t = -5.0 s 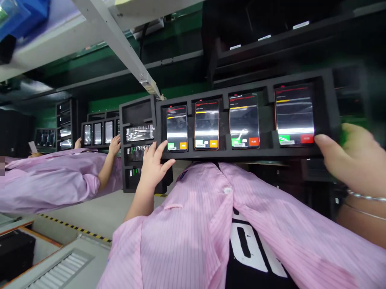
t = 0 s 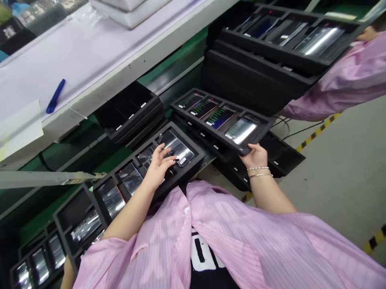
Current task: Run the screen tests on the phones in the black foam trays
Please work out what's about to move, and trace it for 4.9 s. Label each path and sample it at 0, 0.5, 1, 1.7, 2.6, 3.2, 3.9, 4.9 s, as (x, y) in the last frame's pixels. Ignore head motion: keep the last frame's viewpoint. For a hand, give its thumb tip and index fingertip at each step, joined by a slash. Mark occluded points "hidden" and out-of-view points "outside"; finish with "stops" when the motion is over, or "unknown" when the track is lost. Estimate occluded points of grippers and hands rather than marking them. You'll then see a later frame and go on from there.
black foam tray with four phones: (220, 118) (208, 131) stops
left hand: (171, 159)/(162, 143) (127, 196)/(114, 186) (133, 192)/(123, 183) (150, 177)/(141, 167) (150, 197)/(142, 189) (148, 203)/(136, 193) (153, 200)/(140, 191) (161, 210)/(149, 198)
right hand: (248, 146)/(250, 137) (230, 139)/(233, 128) (182, 163)/(185, 146) (165, 183)/(164, 164) (173, 176)/(172, 166) (170, 186)/(163, 174) (170, 190)/(163, 176) (178, 188)/(175, 174)

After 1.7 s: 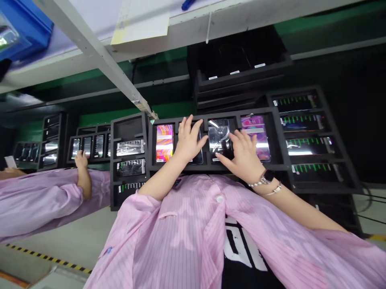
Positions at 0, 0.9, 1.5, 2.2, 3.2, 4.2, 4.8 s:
left hand: (204, 138)/(202, 123) (192, 155)/(186, 143) (191, 158)/(184, 143) (194, 159)/(185, 143) (194, 171)/(188, 154) (188, 159)/(179, 144) (185, 156)/(174, 139)
right hand: (219, 154)/(229, 136) (227, 153)/(230, 142) (226, 160)/(225, 145) (218, 162)/(219, 146) (227, 167)/(232, 153) (223, 164)/(221, 149) (210, 159)/(216, 139)

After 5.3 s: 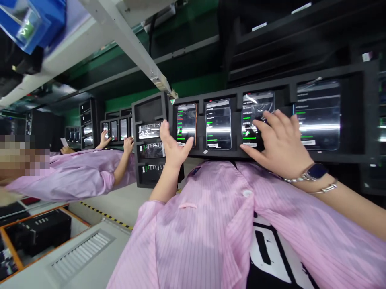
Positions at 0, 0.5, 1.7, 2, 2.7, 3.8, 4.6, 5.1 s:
left hand: (193, 137)/(167, 119) (215, 152)/(207, 153) (216, 137)/(207, 117) (220, 164)/(211, 144) (219, 128)/(211, 110) (220, 166)/(212, 144) (217, 139)/(208, 127) (218, 136)/(208, 118)
right hand: (245, 144)/(254, 120) (274, 157)/(274, 155) (271, 134)/(272, 116) (263, 158)/(264, 142) (262, 122)/(270, 106) (256, 164)/(261, 143) (244, 143)/(246, 127) (243, 141)/(246, 125)

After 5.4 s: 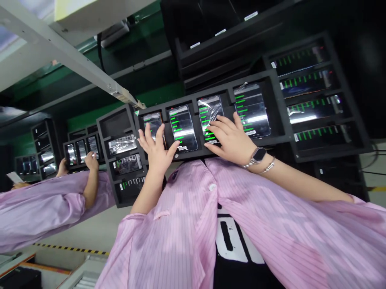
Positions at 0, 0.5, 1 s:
left hand: (176, 141)/(161, 127) (157, 144)/(142, 135) (158, 141)/(143, 135)
right hand: (206, 142)/(205, 128) (240, 135)/(252, 112) (249, 130)/(267, 101)

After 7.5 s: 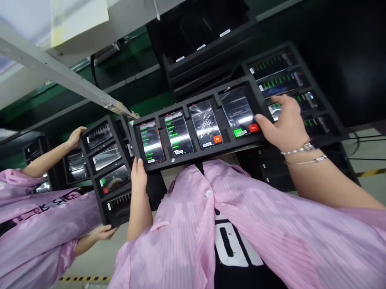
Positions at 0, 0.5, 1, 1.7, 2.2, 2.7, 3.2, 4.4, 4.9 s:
black foam tray with four phones and a green corner sticker: (198, 128) (197, 127) (200, 128) (199, 134) (200, 132) (202, 129) (202, 128) (232, 125) hidden
left hand: (141, 156)/(138, 153) (141, 155)/(139, 154) (142, 157)/(140, 153) (147, 162)/(144, 158) (145, 162)/(142, 157) (145, 160)/(140, 155) (144, 160)/(139, 155) (157, 148)/(147, 129) (214, 130)/(202, 102)
right hand: (253, 120)/(267, 101) (245, 119)/(265, 102) (233, 138)/(238, 119) (212, 158)/(208, 136) (212, 160)/(213, 138) (209, 158)/(213, 135) (209, 156)/(210, 135) unknown

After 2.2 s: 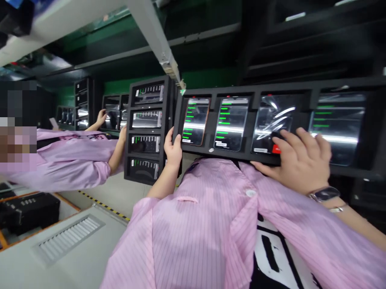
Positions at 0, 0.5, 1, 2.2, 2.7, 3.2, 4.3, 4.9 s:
black foam tray with four phones and a green corner sticker: (258, 124) (261, 122) (260, 120) (352, 132) hidden hidden outside outside
left hand: (179, 133)/(175, 127) (179, 131)/(175, 125) (178, 131)/(174, 124) (215, 123)/(209, 97) (288, 129)/(292, 85) (208, 112)/(205, 91) (253, 117)/(268, 100) (290, 122)/(297, 98)

